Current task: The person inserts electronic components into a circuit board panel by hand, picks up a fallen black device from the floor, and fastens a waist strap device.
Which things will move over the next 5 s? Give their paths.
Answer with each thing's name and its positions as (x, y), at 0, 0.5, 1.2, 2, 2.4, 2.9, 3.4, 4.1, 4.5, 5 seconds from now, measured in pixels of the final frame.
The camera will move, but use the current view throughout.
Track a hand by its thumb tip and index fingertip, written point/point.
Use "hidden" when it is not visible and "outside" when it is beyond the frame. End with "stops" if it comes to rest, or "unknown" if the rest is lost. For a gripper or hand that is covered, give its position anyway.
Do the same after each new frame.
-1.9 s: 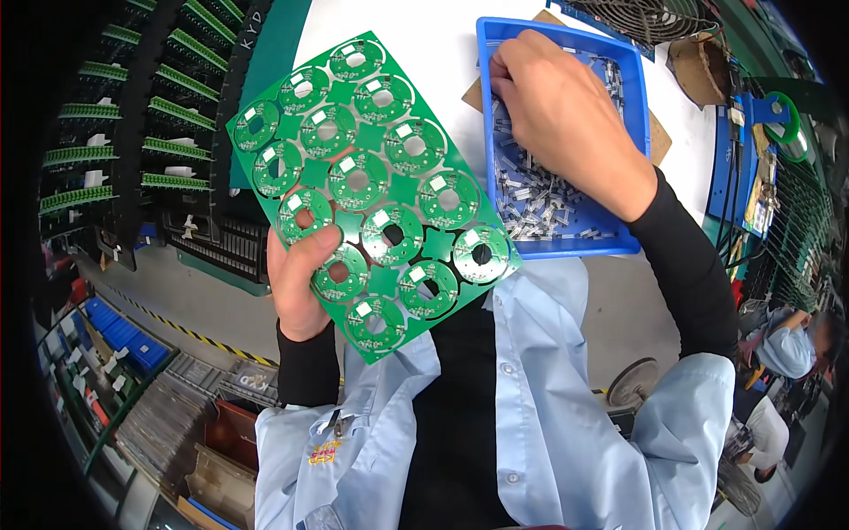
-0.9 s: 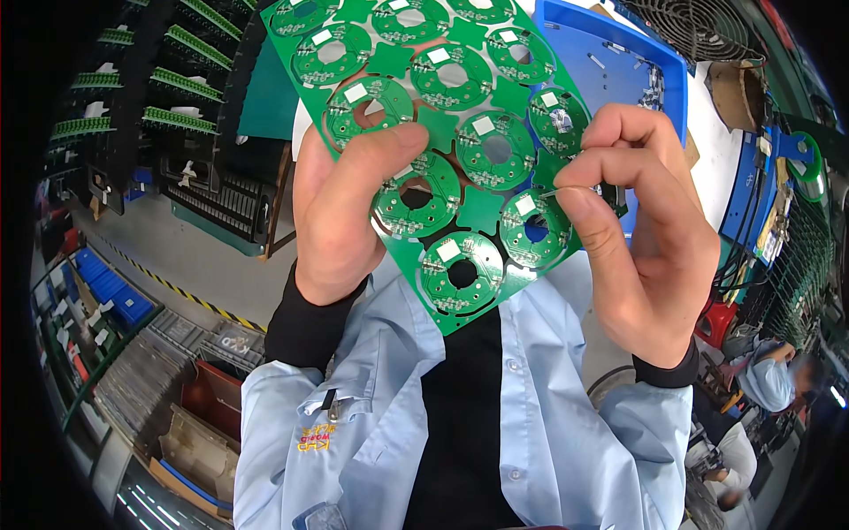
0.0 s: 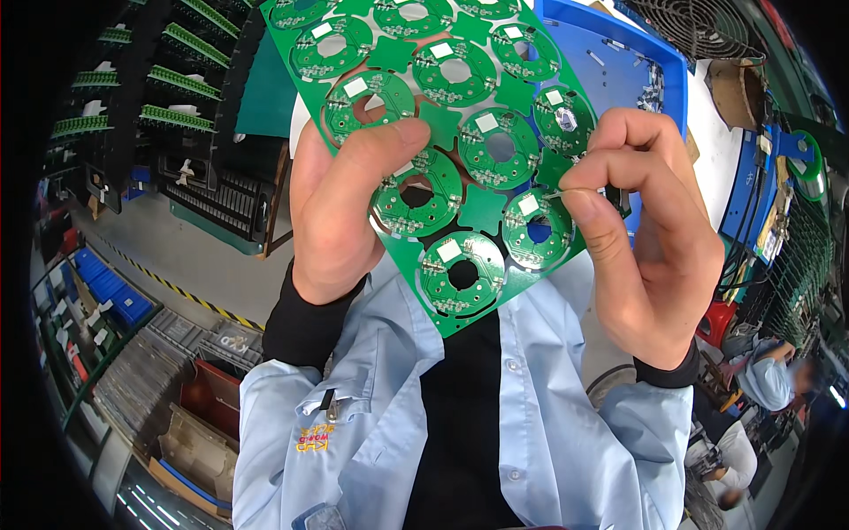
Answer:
green circuit board panel: (451, 113) (448, 109) (375, 117) (389, 117) (495, 129) (532, 150) (529, 148) (403, 150) (404, 151) (491, 175)
small silver electronic component: hidden hidden hidden hidden (596, 184) (578, 131) hidden hidden hidden hidden
left hand: (390, 133)/(428, 79) (388, 121)/(425, 76) (296, 136)/(307, 91) (323, 141)/(344, 90) (440, 179)/(457, 111) (505, 209)/(514, 116) (500, 206)/(506, 114) (353, 189)/(353, 138) (353, 196)/(360, 145) (437, 225)/(459, 153)
right hand: (567, 202)/(579, 184) (580, 202)/(574, 181) (599, 124)/(597, 113) (584, 113)/(582, 102) (626, 158)/(625, 134) (593, 137)/(603, 122) (601, 148)/(594, 122) (568, 81)/(564, 74) (581, 87)/(577, 73) (608, 140)/(615, 116)

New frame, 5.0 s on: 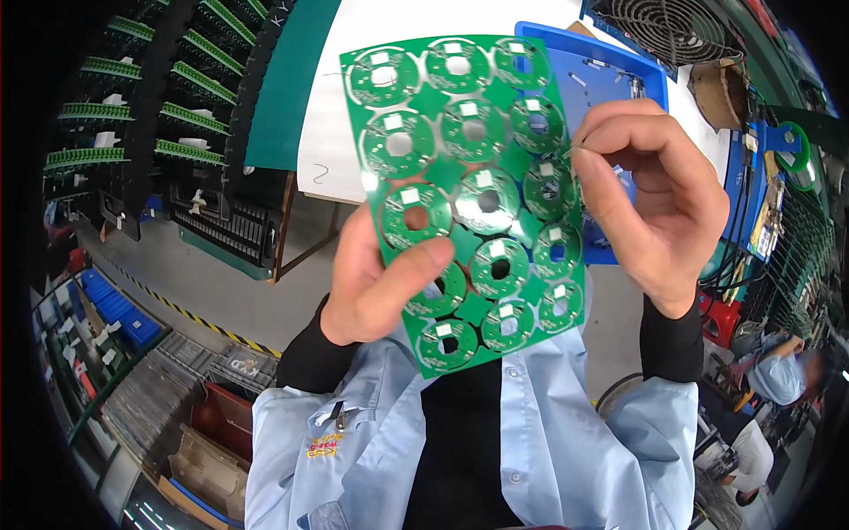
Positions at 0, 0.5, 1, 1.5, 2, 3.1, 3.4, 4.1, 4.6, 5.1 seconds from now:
green circuit board panel: (483, 201) (525, 228) (529, 229) (528, 229) (534, 227) (515, 201) (516, 205) (414, 190) (420, 190) (426, 182)
small silver electronic component: (576, 162) (554, 137) (558, 135) (556, 136) hidden hidden hidden hidden hidden hidden
left hand: (435, 249)/(453, 182) (489, 274)/(513, 202) (495, 275)/(516, 202) (493, 275)/(517, 201) (502, 265)/(528, 191) (476, 248)/(494, 197) (476, 250)/(495, 188) (370, 236)/(381, 182) (378, 235)/(389, 181) (380, 224)/(392, 166)
right hand: (586, 162)/(590, 140) (576, 146)/(573, 127) (579, 141)/(578, 125) (578, 145)/(576, 132) (581, 141)/(578, 133) (566, 133)/(553, 95) (571, 147)/(544, 97) (599, 132)/(595, 121) (572, 126)/(579, 119) (607, 113)/(605, 104)

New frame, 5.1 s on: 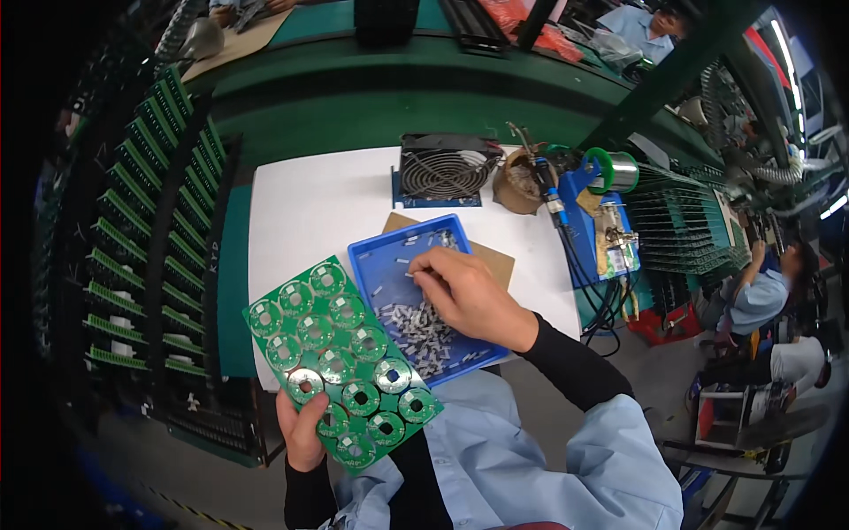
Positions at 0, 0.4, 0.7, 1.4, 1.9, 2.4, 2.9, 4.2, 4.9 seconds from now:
green circuit board panel: (337, 366) (348, 363) (385, 362) (407, 373) (418, 373) (420, 371) (394, 375) (310, 363) (320, 356)
small silver electronic component: (409, 274) (418, 299) (435, 332) (383, 282) (385, 276) hidden hidden hidden hidden
left hand: (318, 399)/(315, 361) (330, 394)/(328, 357) (368, 395)/(364, 354) (397, 408)/(398, 365) (403, 415)/(404, 362) (406, 413)/(406, 368) (375, 408)/(365, 362) (287, 396)/(283, 351) (298, 389)/(295, 343)
right hand: (420, 276)/(417, 271) (429, 297)/(420, 292) (429, 305)/(417, 294) (396, 280)/(394, 276) (395, 274)/(397, 269) (393, 277)/(393, 273) (383, 303)/(374, 287) (409, 319)/(404, 302) (394, 304)/(406, 298)

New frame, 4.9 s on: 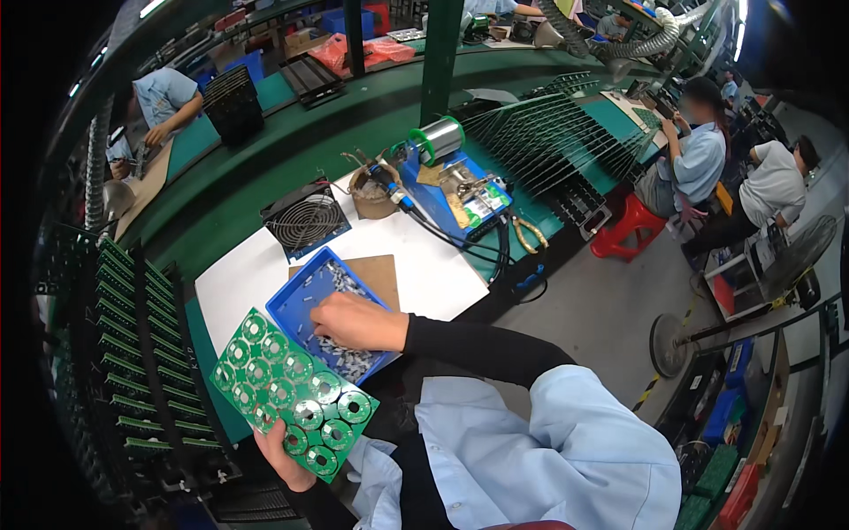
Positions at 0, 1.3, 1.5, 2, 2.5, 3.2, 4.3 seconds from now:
green circuit board panel: (283, 395) (308, 367) (316, 394) (303, 395) (289, 400) (358, 513) (298, 506)
left hand: (274, 423)/(264, 392) (321, 386)/(313, 365) (322, 421)/(319, 404) (295, 431)/(284, 415) (299, 435)/(281, 423) (383, 528)/(362, 521) outside
right hand: (320, 335)/(327, 326) (362, 269)/(357, 267) (332, 319)/(327, 314) (328, 328)/(327, 323) (361, 321)/(366, 338) (365, 467)/(384, 468) (317, 518)/(313, 505)

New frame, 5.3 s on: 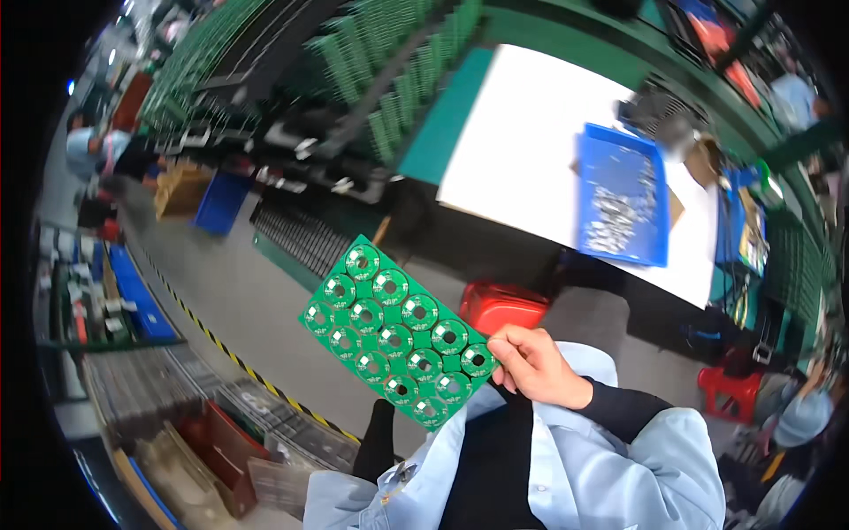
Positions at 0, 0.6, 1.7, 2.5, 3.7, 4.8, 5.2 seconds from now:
green circuit board panel: (395, 339) (611, 192) (617, 175) (615, 175) (609, 180) (599, 186) (599, 186)
small black device: hidden (466, 326) (649, 91) (646, 126) (632, 180) (695, 343) (591, 287)
left hand: (407, 367)/(401, 360) (425, 344)/(414, 331) (570, 190)/(565, 158) (572, 199)/(564, 159) (566, 210)/(551, 163) (433, 306)/(435, 302) (440, 438)/(440, 442)
right hand: (493, 343)/(493, 361) (661, 254)/(650, 267) (652, 252)/(654, 263) (647, 250)/(660, 263) (636, 263)/(646, 257) (645, 390)/(645, 355) (577, 356)/(554, 316)

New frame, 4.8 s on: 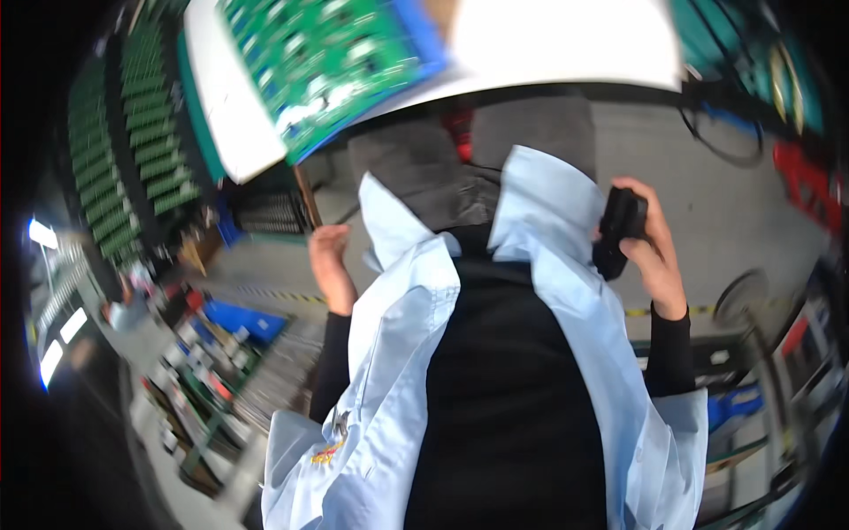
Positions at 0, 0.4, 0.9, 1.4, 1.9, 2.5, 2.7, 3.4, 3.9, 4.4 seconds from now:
small black device: (618, 232) (405, 253) (403, 324) (386, 312) (383, 304) (348, 287) (356, 262) (336, 268) (317, 286) (355, 298)
left hand: (328, 239)/(335, 227) (454, 317)/(460, 318) (482, 332)/(492, 323) (470, 309)/(467, 282) (460, 285)/(477, 270) (377, 275)/(394, 275) (360, 258)/(378, 261) (288, 300)/(301, 292) (379, 322)/(381, 322) (370, 328)/(373, 331)
right hand: (628, 248)/(615, 184) (429, 262)/(371, 226) (404, 310)/(397, 321) (388, 309)/(383, 315) (388, 304)/(383, 311) (353, 285)/(342, 288) (359, 263)/(352, 259) (331, 259)/(333, 264) (334, 294)/(317, 288) (369, 301)/(348, 300)

